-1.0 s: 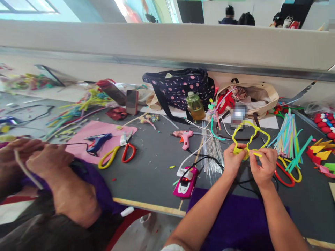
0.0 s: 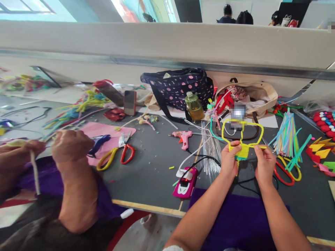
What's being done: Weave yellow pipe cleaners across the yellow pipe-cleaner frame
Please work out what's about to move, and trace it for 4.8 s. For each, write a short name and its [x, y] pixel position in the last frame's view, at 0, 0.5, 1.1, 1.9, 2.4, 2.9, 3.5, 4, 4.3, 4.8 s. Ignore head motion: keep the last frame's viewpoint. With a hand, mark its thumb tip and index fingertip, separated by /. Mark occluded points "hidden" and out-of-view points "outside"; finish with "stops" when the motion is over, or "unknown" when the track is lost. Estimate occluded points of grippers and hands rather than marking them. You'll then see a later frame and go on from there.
yellow pipe-cleaner frame with woven panel: [242, 142] [248, 142] [252, 144] [259, 160] [257, 151] [248, 146] [255, 148] [253, 146] [252, 146] [245, 145]
left hand: [242, 147]/[239, 144] [246, 150]/[245, 148] [249, 149]/[246, 148] [257, 158]/[249, 149] [258, 160]/[252, 147] [250, 152]/[246, 148] [255, 156]/[252, 153] [254, 154]/[250, 151] [254, 154]/[250, 150] [248, 150]/[245, 147]
right hand: [257, 147]/[255, 149] [249, 155]/[248, 155] [264, 153]/[262, 152] [252, 152]/[252, 153] [256, 146]/[256, 150] [263, 144]/[260, 146] [261, 145]/[259, 145] [259, 146]/[259, 144] [259, 146]/[259, 149] [255, 148]/[254, 149]

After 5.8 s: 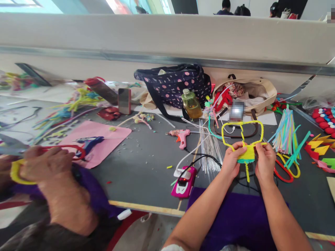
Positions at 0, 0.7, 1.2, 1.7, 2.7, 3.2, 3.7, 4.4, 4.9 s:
left hand: [248, 149]/[246, 146] [250, 150]/[248, 146] [250, 154]/[246, 139] [250, 154]/[247, 142] [245, 148]/[243, 149] [247, 148]/[246, 149] stops
right hand: [257, 143]/[256, 146] [260, 144]/[260, 148] [261, 144]/[261, 147] [261, 144]/[261, 148] [254, 146]/[253, 147] stops

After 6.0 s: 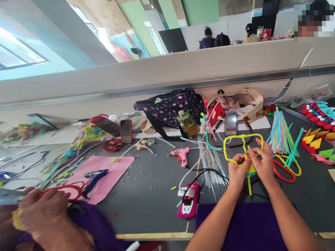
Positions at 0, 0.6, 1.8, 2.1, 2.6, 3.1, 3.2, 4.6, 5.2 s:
yellow pipe-cleaner frame with woven panel: [246, 155] [235, 153] [238, 152] [241, 152] stops
left hand: [252, 159]/[249, 160] [241, 154]/[239, 155] [238, 152]/[239, 155] [239, 153]/[239, 156] [239, 153]/[238, 156] [239, 153]/[238, 155] [239, 153]/[237, 155] [242, 155]/[243, 151] [244, 153]/[243, 154]
right hand: [250, 151]/[249, 153] [247, 157]/[244, 155] [250, 151]/[251, 152] [247, 152]/[247, 153] [254, 149]/[252, 150] [247, 153]/[246, 154] stops

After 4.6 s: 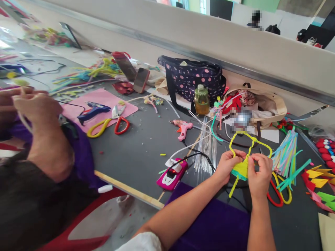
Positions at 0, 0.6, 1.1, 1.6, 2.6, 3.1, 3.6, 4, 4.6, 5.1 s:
left hand: [244, 160]/[245, 156] [246, 159]/[243, 159] [241, 160]/[240, 161] [244, 161]/[243, 161] [245, 160]/[244, 159] [246, 160]/[244, 159] [246, 159]/[244, 158] [248, 162]/[246, 161] [250, 165]/[246, 159] [246, 161]/[245, 159]
right hand: [251, 159]/[251, 160] [249, 160]/[247, 160] [246, 160]/[244, 161] [249, 160]/[247, 158] [251, 162]/[247, 161] [251, 162]/[248, 161] [252, 161]/[249, 159] [251, 159]/[255, 151] [251, 159]/[255, 153] [247, 161]/[251, 154]

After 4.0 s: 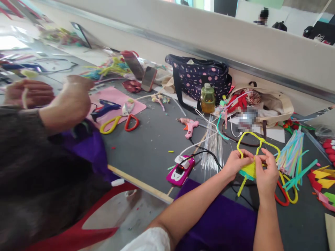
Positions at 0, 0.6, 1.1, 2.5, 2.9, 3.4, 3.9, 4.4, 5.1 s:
yellow pipe-cleaner frame with woven panel: [255, 158] [257, 158] [254, 155] [251, 155] [252, 154] [252, 155] [252, 155] [254, 156] [251, 151]
left hand: [256, 160]/[253, 159] [258, 163]/[253, 157] [253, 159]/[252, 157] [251, 157]/[249, 153] [251, 157]/[250, 153] [251, 158]/[251, 153] [252, 159]/[251, 154] [253, 159]/[252, 154] [251, 153]/[247, 152]
right hand: [258, 157]/[262, 150] [258, 158]/[262, 152] [254, 159]/[258, 152] [256, 158]/[254, 155] [257, 159]/[254, 157] [257, 159]/[255, 159] [257, 160]/[254, 160] [257, 159]/[253, 158] [264, 159]/[266, 154]

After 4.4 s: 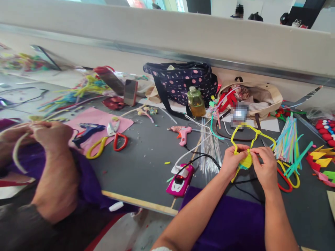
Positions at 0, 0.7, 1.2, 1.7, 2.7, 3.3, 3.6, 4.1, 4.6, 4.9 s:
yellow pipe-cleaner frame with woven panel: [250, 150] [246, 146] [244, 146] [244, 147] [243, 149] [246, 149] stops
left hand: [250, 153]/[248, 149] [246, 148]/[243, 148] [245, 147]/[242, 147] [245, 148]/[242, 149] [242, 150]/[240, 152] [245, 149]/[242, 150] stops
right hand: [253, 153]/[250, 152] [260, 151]/[262, 146] [253, 149]/[253, 150] [254, 149]/[254, 150] [249, 153]/[248, 150] [253, 152]/[251, 150] stops

